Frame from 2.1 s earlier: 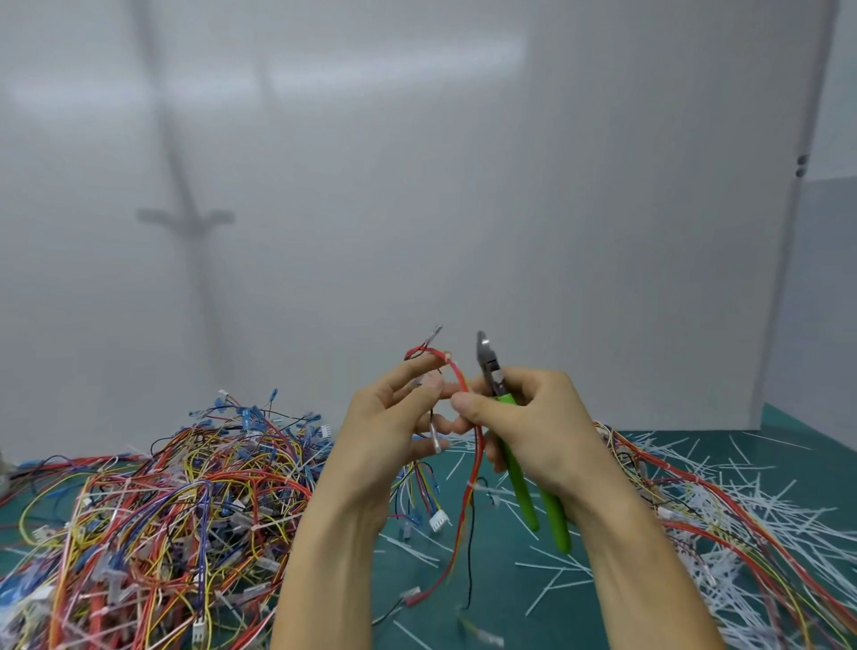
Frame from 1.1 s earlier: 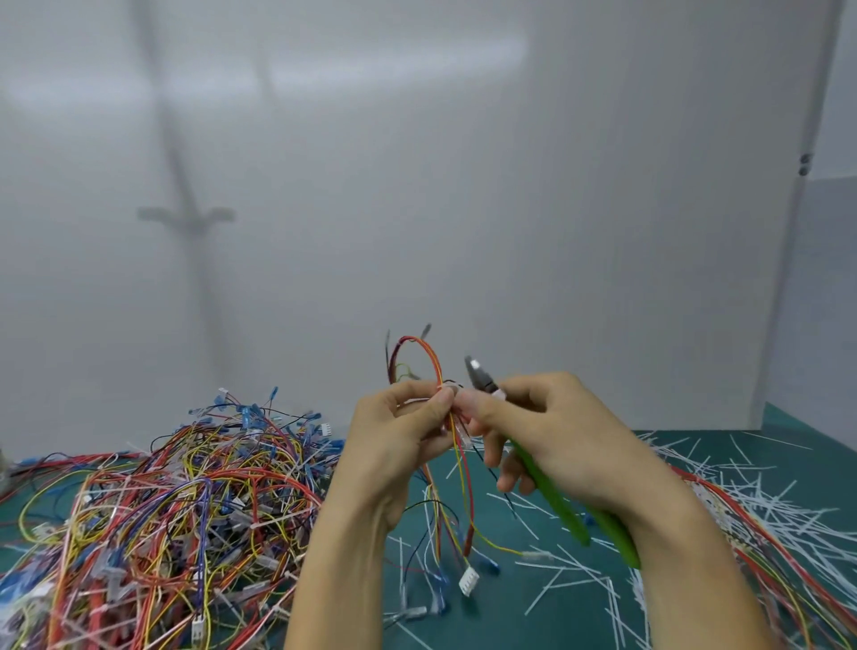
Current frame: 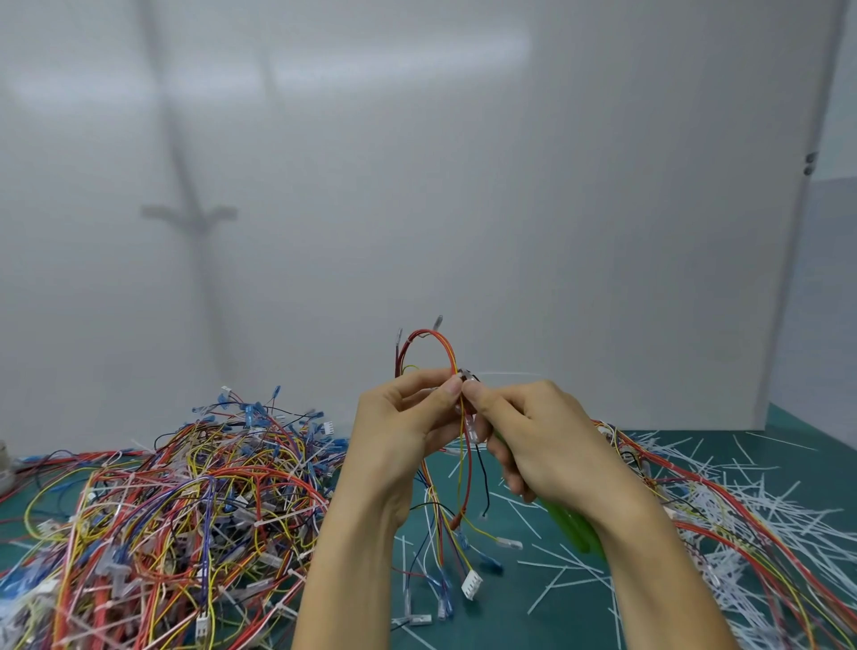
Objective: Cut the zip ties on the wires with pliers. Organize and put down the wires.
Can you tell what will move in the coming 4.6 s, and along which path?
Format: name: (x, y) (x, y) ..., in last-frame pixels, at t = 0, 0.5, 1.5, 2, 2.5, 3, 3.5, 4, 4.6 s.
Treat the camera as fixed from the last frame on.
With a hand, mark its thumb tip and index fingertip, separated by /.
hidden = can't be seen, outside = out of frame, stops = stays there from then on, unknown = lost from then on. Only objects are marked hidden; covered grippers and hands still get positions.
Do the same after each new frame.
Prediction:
green-handled cutting pliers: (568, 520) (537, 462) (491, 437) (552, 491) (570, 568) (539, 555) stops
multicolored wire bundle: (453, 386) (438, 395) (446, 451) (429, 394) (455, 371) (457, 407) (434, 423) (498, 406) (511, 411)
left hand: (462, 380)/(469, 378) (455, 394)/(452, 379) (416, 399)/(435, 404) (449, 408)/(443, 373) (470, 419)/(494, 420) (451, 450)/(469, 450) (499, 480)/(521, 492) (435, 360)/(461, 365) (477, 389)/(485, 347)
right hand: (464, 378)/(481, 441) (492, 348)/(487, 401) (438, 448)/(445, 460) (477, 363)/(481, 412) (511, 476)/(534, 493) (509, 443)/(515, 471) (413, 416)/(413, 422) (485, 409)/(475, 409) (490, 371)/(477, 392)

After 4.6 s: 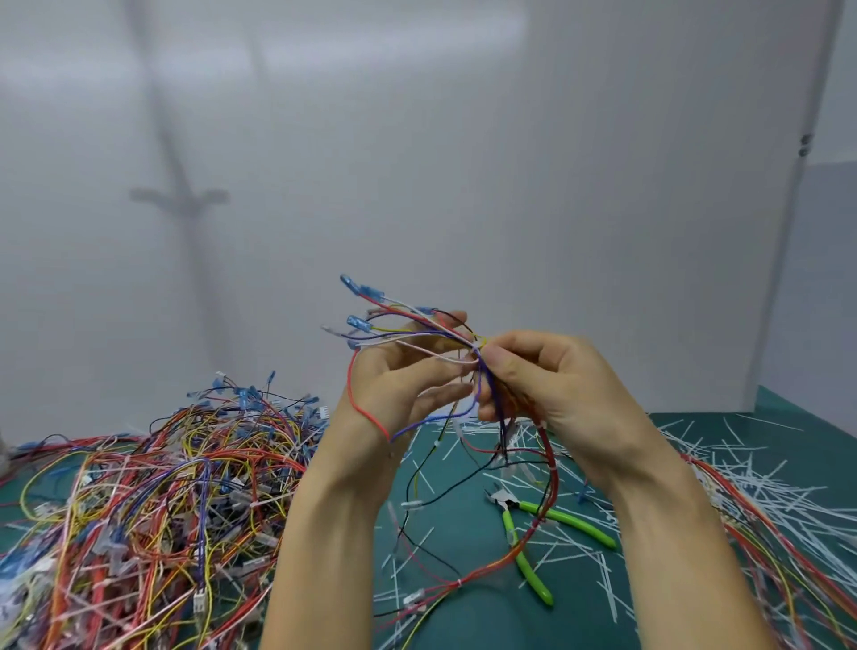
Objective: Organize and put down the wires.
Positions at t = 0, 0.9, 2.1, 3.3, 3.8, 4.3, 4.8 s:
multicolored wire bundle: (502, 389) (494, 399) (593, 370) (470, 374) (476, 374) (455, 363) (449, 371)
left hand: (468, 368)/(476, 326) (465, 351)/(460, 343) (473, 374)/(485, 395) (473, 364)/(467, 348) (476, 367)/(464, 336) (449, 356)/(420, 311) (439, 351)/(416, 334)
right hand: (481, 349)/(468, 370) (455, 369)/(442, 359) (604, 302)/(589, 291) (475, 398)/(473, 377) (483, 377)/(480, 383) (460, 422)/(450, 421) (447, 466)/(444, 446)

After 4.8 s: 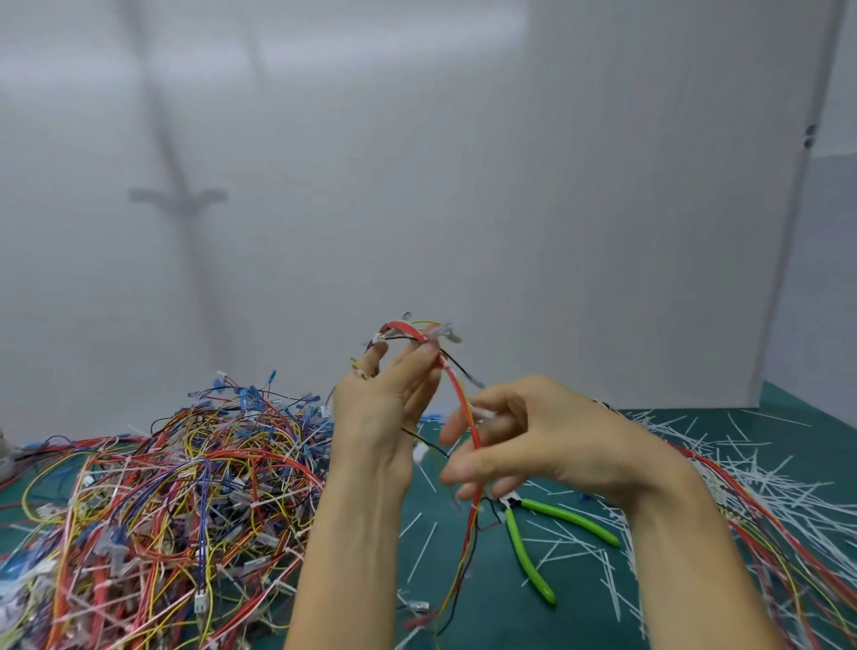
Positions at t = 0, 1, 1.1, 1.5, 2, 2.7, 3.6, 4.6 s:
multicolored wire bundle: (449, 369) (449, 316) (449, 316) (450, 319) (444, 326) (397, 380) (526, 374) (614, 361)
left hand: (438, 349)/(415, 332) (390, 346)/(411, 331) (394, 344)/(411, 331) (393, 346)/(411, 332) (388, 343)/(407, 329) (382, 347)/(378, 331) (513, 379)/(527, 325) (537, 427)/(555, 442)
right hand: (446, 466)/(444, 445) (493, 338)/(495, 328) (494, 337)/(495, 329) (494, 337)/(498, 333) (498, 345)/(502, 341) (478, 419)/(478, 414) (529, 326)/(520, 324) (637, 311)/(613, 306)

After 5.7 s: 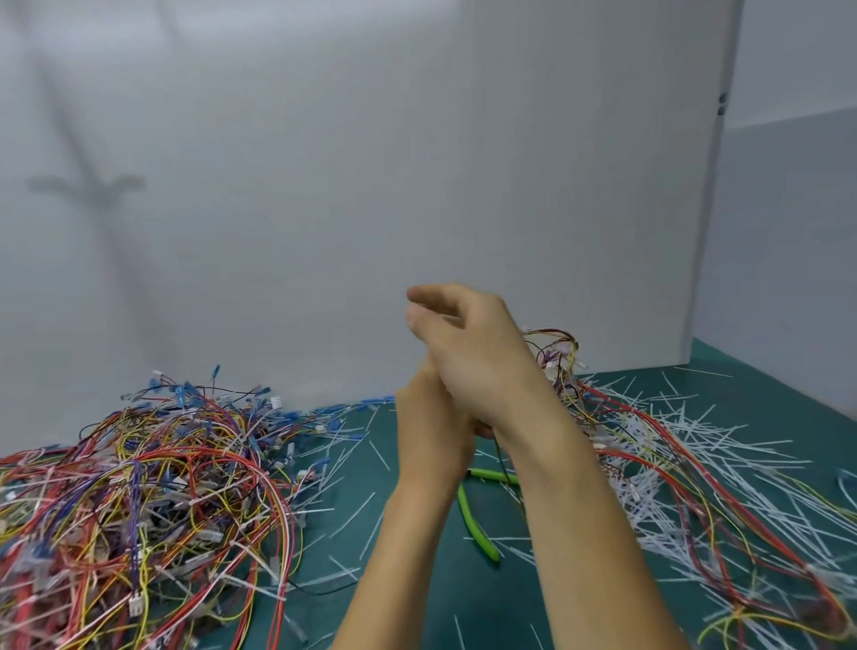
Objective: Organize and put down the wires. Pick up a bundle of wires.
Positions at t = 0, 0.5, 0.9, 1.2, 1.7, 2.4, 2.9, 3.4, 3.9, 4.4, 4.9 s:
multicolored wire bundle: (569, 389) (591, 405) (609, 418) (609, 418) (609, 418) (609, 418) (609, 418) (609, 418) hidden hidden hidden
multicolored wire bundle: (214, 458) (214, 458) (214, 458) (209, 454) (183, 448) (448, 349) (411, 349) (436, 365) (524, 340) (440, 353) (406, 379)
right hand: (409, 306)/(406, 285) (392, 311)/(383, 300) (402, 325)/(383, 317) (386, 337)/(369, 332) (361, 359)/(350, 351) (448, 313)/(423, 300) (415, 364)/(380, 357) (414, 328)/(417, 332) (538, 257)/(556, 238) (424, 307)/(422, 310) (390, 365)/(381, 363)

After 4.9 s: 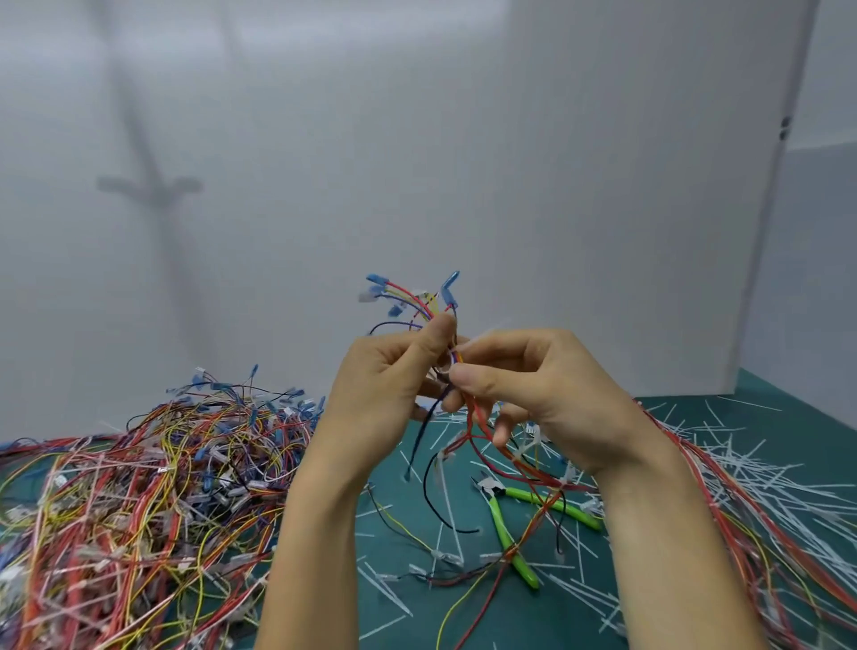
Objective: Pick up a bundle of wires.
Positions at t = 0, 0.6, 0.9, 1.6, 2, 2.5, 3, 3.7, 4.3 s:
multicolored wire bundle: (471, 395) (461, 392) (455, 390) (499, 348) (529, 333) (531, 335) (534, 333) (496, 346) (440, 359)
left hand: (449, 315)/(475, 355) (450, 329)/(447, 333) (431, 331)/(437, 345) (401, 291)/(439, 331) (452, 354)/(461, 375) (455, 360)/(472, 349) (456, 346)/(464, 332) (513, 369)/(486, 344) (445, 339)/(437, 338)
right hand: (453, 379)/(441, 376) (437, 361)/(437, 352) (426, 361)/(421, 349) (481, 308)/(472, 297) (529, 284)/(510, 281) (531, 274)/(515, 269) (528, 276)/(521, 268) (479, 312)/(480, 275) (479, 331)/(493, 300)

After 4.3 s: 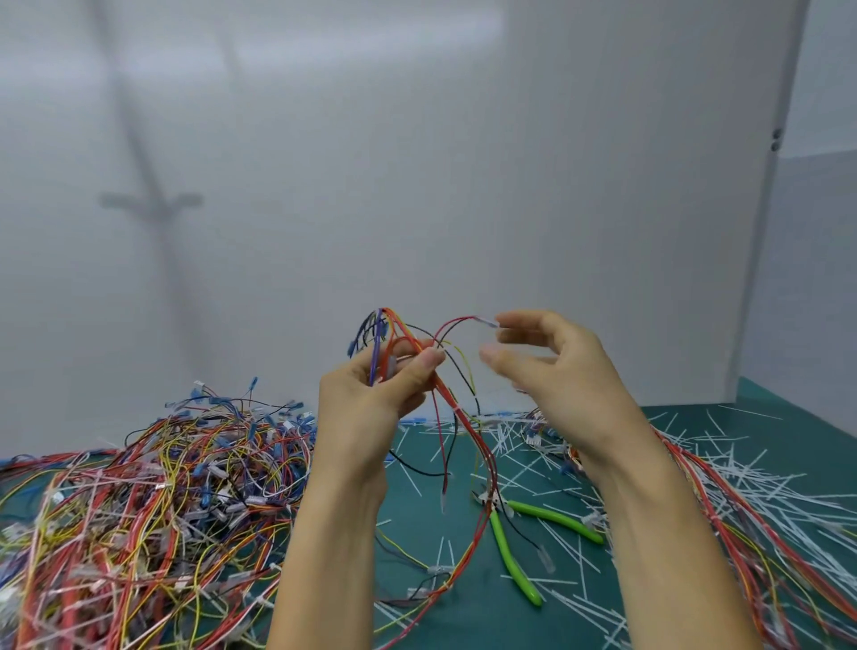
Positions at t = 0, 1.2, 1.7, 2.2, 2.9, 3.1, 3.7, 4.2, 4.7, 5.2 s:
multicolored wire bundle: (435, 378) (455, 375) (426, 381) (420, 375) (509, 351) (545, 346) (531, 340) (450, 383) (407, 395) (466, 391)
left hand: (442, 353)/(434, 352) (437, 326)/(451, 369) (411, 331)/(428, 349) (397, 334)/(412, 342) (503, 422)/(476, 433) (501, 473)/(485, 433) (437, 378)/(455, 404) (367, 320)/(438, 362) (409, 366)/(412, 343) (477, 411)/(479, 387)
right hand: (476, 345)/(490, 313) (432, 391)/(446, 361) (465, 364)/(453, 363) (481, 348)/(470, 347) (513, 308)/(504, 305) (562, 296)/(544, 293) (568, 297)/(549, 291) (454, 402)/(438, 404) (475, 433)/(448, 430) (485, 302)/(486, 337)

